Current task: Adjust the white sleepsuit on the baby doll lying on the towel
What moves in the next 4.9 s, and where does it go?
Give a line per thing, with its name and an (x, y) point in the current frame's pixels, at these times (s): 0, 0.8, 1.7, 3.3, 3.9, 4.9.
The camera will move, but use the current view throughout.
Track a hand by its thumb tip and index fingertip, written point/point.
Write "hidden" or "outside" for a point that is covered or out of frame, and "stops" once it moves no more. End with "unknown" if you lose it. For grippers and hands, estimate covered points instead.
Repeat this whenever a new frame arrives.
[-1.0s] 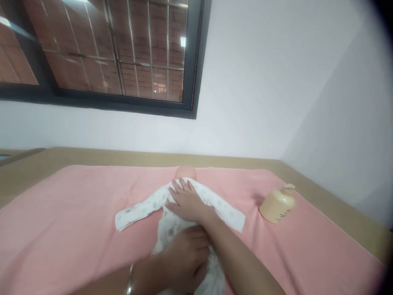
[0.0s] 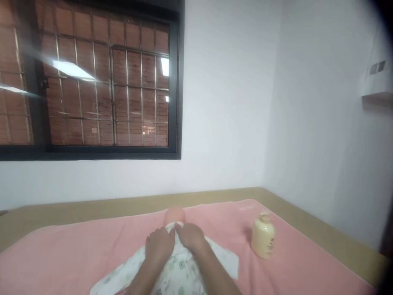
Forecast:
white patterned baby sleepsuit: (178, 266) (178, 270) (181, 278) (179, 287) (180, 284) (182, 287)
left hand: (174, 225)/(167, 233) (170, 235)/(169, 239) (171, 242)/(171, 246) unknown
right hand: (179, 220)/(185, 229) (180, 229)/(183, 239) (180, 226)/(184, 239) (179, 234)/(182, 243) (181, 231)/(183, 243) (181, 227)/(186, 237)

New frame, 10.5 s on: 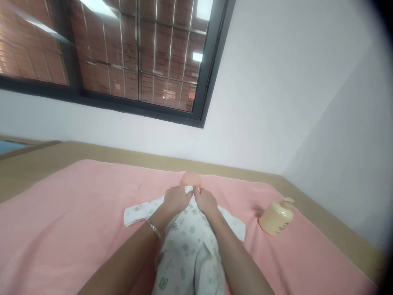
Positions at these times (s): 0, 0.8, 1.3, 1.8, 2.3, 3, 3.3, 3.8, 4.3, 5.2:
white patterned baby sleepsuit: (189, 234) (189, 236) (187, 233) (190, 232) (190, 232) (190, 232) (189, 231) (187, 227) (189, 222) (188, 215)
left hand: (193, 190)/(185, 187) (192, 199)/(187, 197) (189, 195)/(186, 199) (193, 190)/(184, 195) (191, 191)/(185, 196) (190, 191)/(184, 197) (190, 192)/(184, 197) (190, 189)/(183, 190) (187, 189)/(182, 191) (186, 189)/(183, 194)
right hand: (195, 186)/(197, 194) (191, 189)/(195, 201) (191, 188)/(194, 203) (196, 186)/(196, 199) (197, 191)/(198, 202) (195, 192)/(196, 201) (196, 189)/(197, 200) (194, 187)/(197, 194) stops

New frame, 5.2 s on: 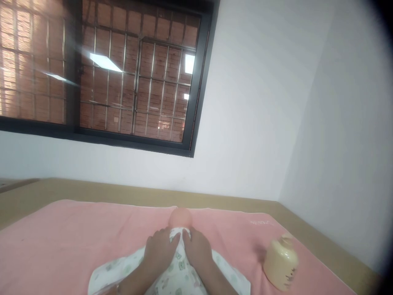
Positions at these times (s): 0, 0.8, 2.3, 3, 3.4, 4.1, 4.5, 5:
white patterned baby sleepsuit: (179, 272) (179, 264) (180, 273) (178, 282) (178, 284) (178, 289) (183, 288) (178, 287)
left hand: (177, 232)/(173, 239) (176, 233)/(172, 239) (177, 232)/(173, 240) (178, 233)/(173, 241) (177, 234)/(172, 240) (176, 243)/(174, 246) (173, 249)/(178, 249) (173, 246)/(173, 252)
right hand: (186, 230)/(188, 236) (187, 230)/(187, 237) (188, 230)/(189, 239) (188, 230)/(190, 239) (186, 238)/(188, 249) (183, 243)/(186, 248) (188, 234)/(189, 246) (185, 242)/(188, 254)

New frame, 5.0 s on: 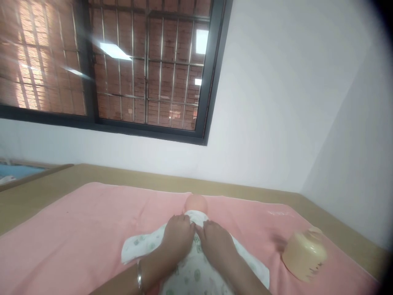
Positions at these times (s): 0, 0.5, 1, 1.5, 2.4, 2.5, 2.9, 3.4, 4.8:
white patterned baby sleepsuit: (195, 262) (194, 262) (192, 262) (194, 261) (197, 269) (196, 269) (197, 269) (198, 270) (202, 290)
left hand: (189, 227)/(189, 232) (190, 225)/(187, 229) (188, 221)/(186, 228) (189, 224)/(187, 230) (194, 227)/(190, 232) (193, 224)/(189, 231) (196, 219)/(191, 227) (196, 219)/(191, 215) (199, 246)/(202, 237)
right hand: (201, 225)/(203, 235) (202, 225)/(205, 235) (199, 225)/(200, 236) (200, 226)/(200, 231) (203, 220)/(207, 228) (201, 224)/(203, 230) (202, 219)/(207, 227) (203, 218)/(206, 223) (200, 217)/(202, 215)

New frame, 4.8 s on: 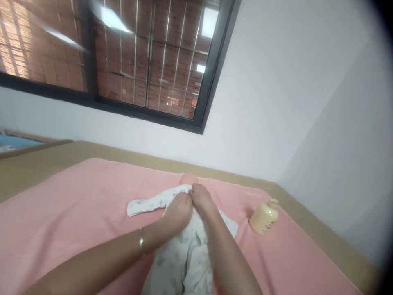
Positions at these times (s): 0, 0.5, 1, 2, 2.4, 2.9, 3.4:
white patterned baby sleepsuit: (188, 232) (187, 211) (183, 219) (181, 215) (183, 214) (190, 211) hidden
left hand: (188, 205)/(191, 201) (194, 232)/(202, 224) (195, 233)/(201, 231) (194, 232)/(199, 233) (194, 233)/(199, 231) (192, 228)/(202, 217) unknown
right hand: (190, 188)/(192, 187) (183, 196)/(182, 181) (185, 203)/(182, 188) (183, 204)/(180, 191) (182, 204)/(181, 187) (181, 202)/(181, 188) (263, 177)/(267, 164)

